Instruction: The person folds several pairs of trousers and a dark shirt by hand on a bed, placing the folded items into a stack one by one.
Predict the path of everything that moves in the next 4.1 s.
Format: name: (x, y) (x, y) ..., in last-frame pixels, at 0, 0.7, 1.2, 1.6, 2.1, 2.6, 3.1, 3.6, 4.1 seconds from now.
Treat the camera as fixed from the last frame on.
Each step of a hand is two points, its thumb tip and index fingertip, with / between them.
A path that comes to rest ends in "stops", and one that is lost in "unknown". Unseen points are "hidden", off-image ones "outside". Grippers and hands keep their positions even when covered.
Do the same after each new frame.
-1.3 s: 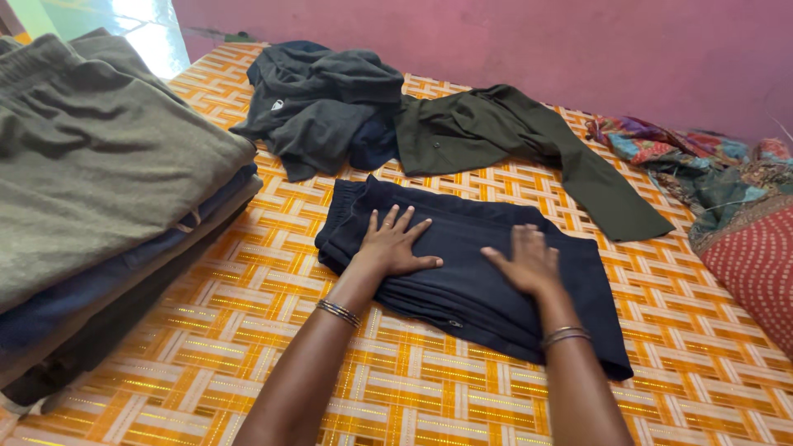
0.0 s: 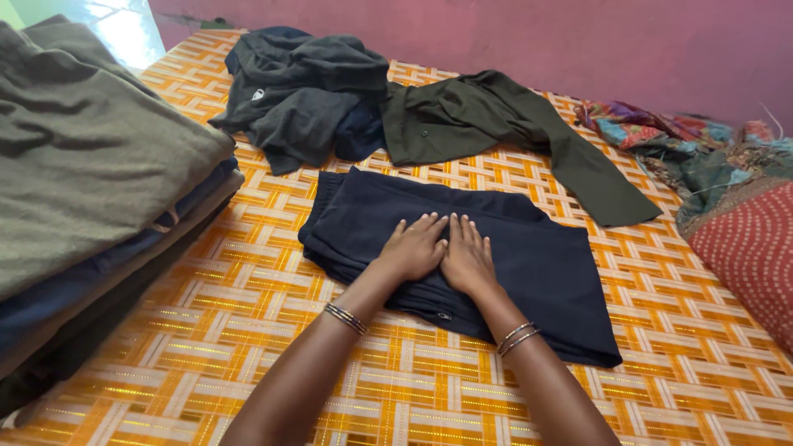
navy blue trousers: (461, 260) (461, 260) (461, 260) (461, 260) (464, 258) (472, 256) (405, 238) (394, 233) (393, 246)
left hand: (446, 243)/(446, 216) (475, 273)/(467, 229) (479, 263)/(485, 250) (416, 221)/(407, 190) (512, 324)/(521, 278) (521, 313)/(530, 264) (335, 168)/(352, 184) (350, 187)/(342, 168) (380, 216)/(372, 204)
right hand: (440, 244)/(455, 215) (515, 244)/(557, 223) (523, 239)/(562, 222) (536, 241)/(572, 223) (576, 278)/(590, 283) (589, 259)/(575, 243) (415, 175)/(427, 153) (443, 152)/(445, 131) (430, 223)/(433, 212)

